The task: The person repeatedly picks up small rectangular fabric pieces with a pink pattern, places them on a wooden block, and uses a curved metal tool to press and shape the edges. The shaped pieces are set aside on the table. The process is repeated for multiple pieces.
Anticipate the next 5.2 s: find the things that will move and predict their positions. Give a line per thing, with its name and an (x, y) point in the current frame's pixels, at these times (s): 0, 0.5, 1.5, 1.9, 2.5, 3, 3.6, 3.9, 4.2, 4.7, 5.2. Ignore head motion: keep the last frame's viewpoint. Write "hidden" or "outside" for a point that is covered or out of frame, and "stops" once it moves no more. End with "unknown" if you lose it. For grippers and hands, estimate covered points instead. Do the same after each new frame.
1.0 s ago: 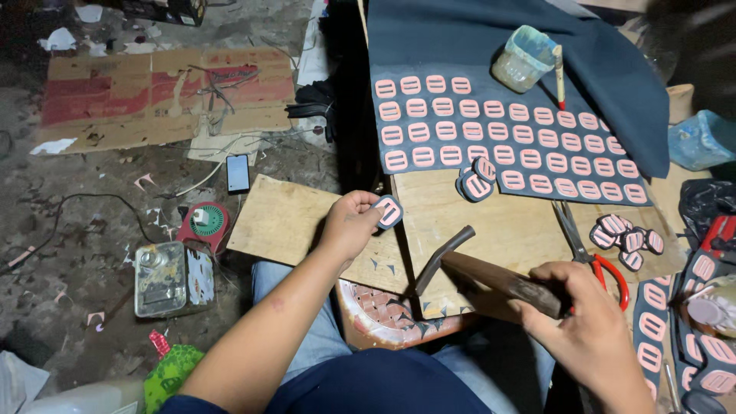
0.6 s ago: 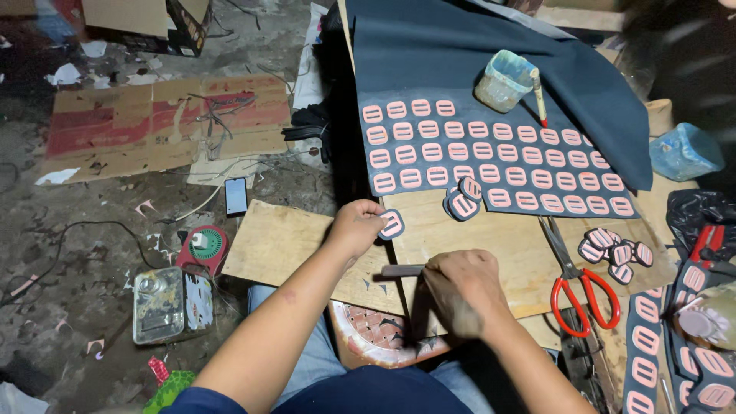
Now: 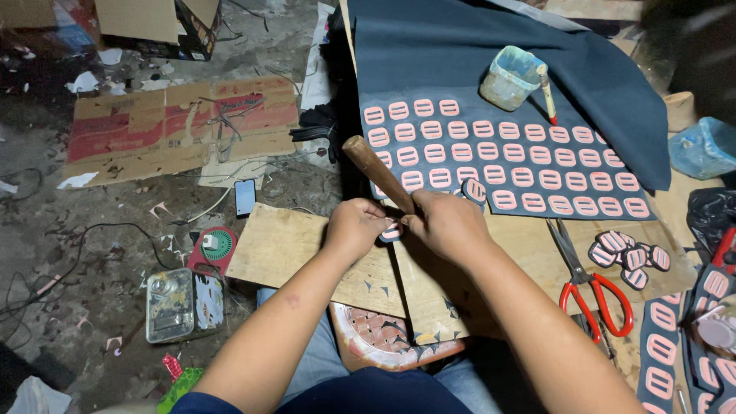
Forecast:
wooden-handled curved metal tool: (385, 182) (398, 185) (387, 184) (384, 185) (383, 182) (393, 185) (391, 184) (391, 184) (391, 181) (401, 182) (384, 179)

